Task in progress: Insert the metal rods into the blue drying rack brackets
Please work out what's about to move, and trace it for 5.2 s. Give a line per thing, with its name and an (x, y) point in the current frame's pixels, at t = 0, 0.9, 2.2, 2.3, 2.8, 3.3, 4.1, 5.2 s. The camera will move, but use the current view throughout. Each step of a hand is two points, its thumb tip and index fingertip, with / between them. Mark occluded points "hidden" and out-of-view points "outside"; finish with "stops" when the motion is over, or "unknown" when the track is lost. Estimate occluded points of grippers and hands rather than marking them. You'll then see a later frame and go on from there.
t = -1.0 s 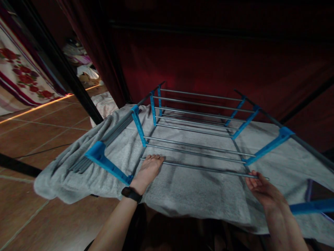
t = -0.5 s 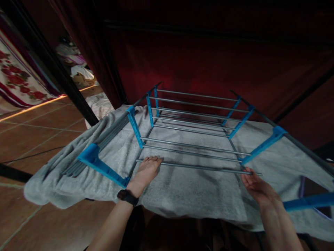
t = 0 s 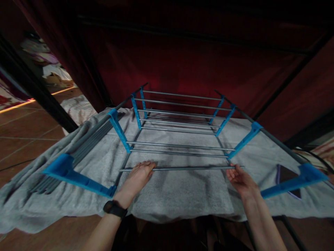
gray metal rod: (182, 168) (178, 166) (185, 162) (183, 162) (168, 155) (158, 152) (138, 143) (141, 110)
left hand: (150, 171)/(156, 169) (161, 168)/(165, 166) (174, 161)/(175, 165) (171, 159)/(172, 162) (163, 152)/(163, 152) (164, 153)/(162, 149) (159, 150)/(154, 140) (166, 156)/(165, 145)
right hand: (234, 167)/(236, 166) (216, 165)/(219, 163) (205, 165)/(207, 162) (205, 165)/(206, 162) (208, 165)/(208, 163) (204, 166)/(207, 164) (202, 171)/(205, 167) (183, 179)/(180, 175)

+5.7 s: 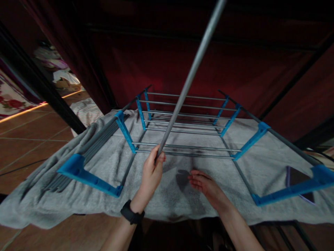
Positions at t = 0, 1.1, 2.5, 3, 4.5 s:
gray metal rod: (178, 106) (181, 156) (178, 170) (189, 172) (201, 174)
left hand: (163, 154)/(164, 147) (149, 163)/(154, 160) (164, 172)/(167, 171) (172, 176)/(173, 176) (171, 179)/(176, 178)
right hand: (194, 175)/(192, 174) (206, 169)/(206, 166) (220, 171)/(220, 169) (221, 173)/(221, 170) (223, 172)/(224, 169)

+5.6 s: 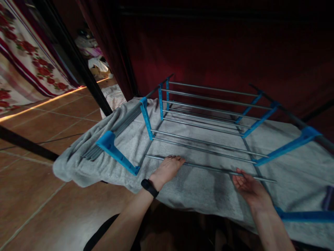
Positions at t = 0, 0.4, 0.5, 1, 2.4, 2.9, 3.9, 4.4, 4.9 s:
gray metal rod: (207, 168) (205, 168) (203, 168) (201, 166) (198, 165) (204, 166) (208, 167) (212, 167) (213, 167)
left hand: (176, 165)/(184, 163) (182, 166)/(187, 166) (183, 166)/(188, 166) (186, 167)/(188, 166) (185, 166)/(185, 165) (180, 164)/(183, 164) (178, 163)/(180, 162) (174, 160)/(176, 160) (174, 161)/(176, 160)
right hand: (240, 174)/(243, 171) (238, 173)/(240, 171) (237, 173)/(239, 171) (238, 174)/(239, 171) (250, 177)/(251, 171) (255, 176)/(256, 173) (263, 179)/(265, 174) unknown

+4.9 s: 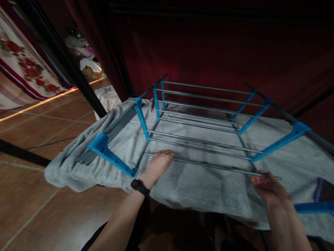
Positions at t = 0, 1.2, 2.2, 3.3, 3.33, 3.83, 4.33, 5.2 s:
gray metal rod: (210, 165) (199, 164) (195, 164) (196, 164) (196, 164) (203, 165) (205, 163) (202, 159)
left hand: (171, 161)/(173, 160) (179, 164)/(179, 164) (180, 165)/(182, 164) (176, 164)/(178, 165) (176, 164)/(178, 165) (172, 161)/(174, 162) (162, 155)/(163, 154) (149, 138)/(145, 137)
right hand: (264, 176)/(266, 173) (263, 180)/(258, 168) (262, 173)/(259, 171) (258, 173)/(257, 170) (258, 173)/(257, 170) (264, 181)/(264, 172) (265, 181)/(267, 173) unknown

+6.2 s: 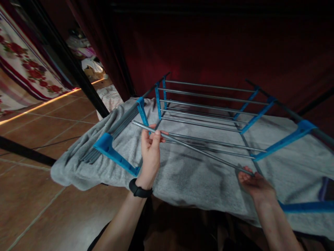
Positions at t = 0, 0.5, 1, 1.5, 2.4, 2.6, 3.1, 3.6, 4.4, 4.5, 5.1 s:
gray metal rod: (195, 149) (187, 145) (177, 141) (168, 137) (160, 133) (161, 133) (161, 131) (159, 127) (161, 110) (162, 109) (166, 98)
left hand: (159, 131)/(157, 128) (172, 135)/(169, 132) (178, 138)/(174, 135) (168, 134)/(165, 131) (171, 136)/(167, 133) (173, 137)/(170, 133) (176, 138)/(171, 134) (180, 141)/(175, 136) (193, 152)/(190, 144) (193, 152)/(190, 143) (179, 143)/(179, 133)

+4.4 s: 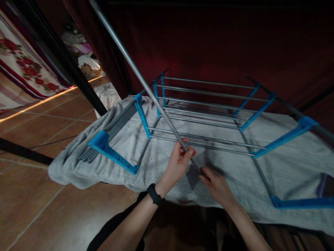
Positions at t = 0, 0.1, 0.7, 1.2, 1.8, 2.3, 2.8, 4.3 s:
gray metal rod: (159, 107) (160, 107) (164, 95) (211, 93) (220, 125) (206, 142) (200, 152) (205, 161)
left hand: (192, 150)/(189, 142) (192, 150)/(189, 141) (178, 141)/(177, 131) (176, 142)/(179, 136) (173, 145)/(177, 141) (168, 146)/(174, 144) (168, 151)/(176, 150) (173, 157)/(176, 159)
right hand: (200, 176)/(197, 173) (200, 175)/(197, 172) (206, 172)/(202, 170) (207, 171)/(202, 169) (212, 170)/(207, 167) (215, 168)/(211, 165) (220, 165)/(217, 162) unknown

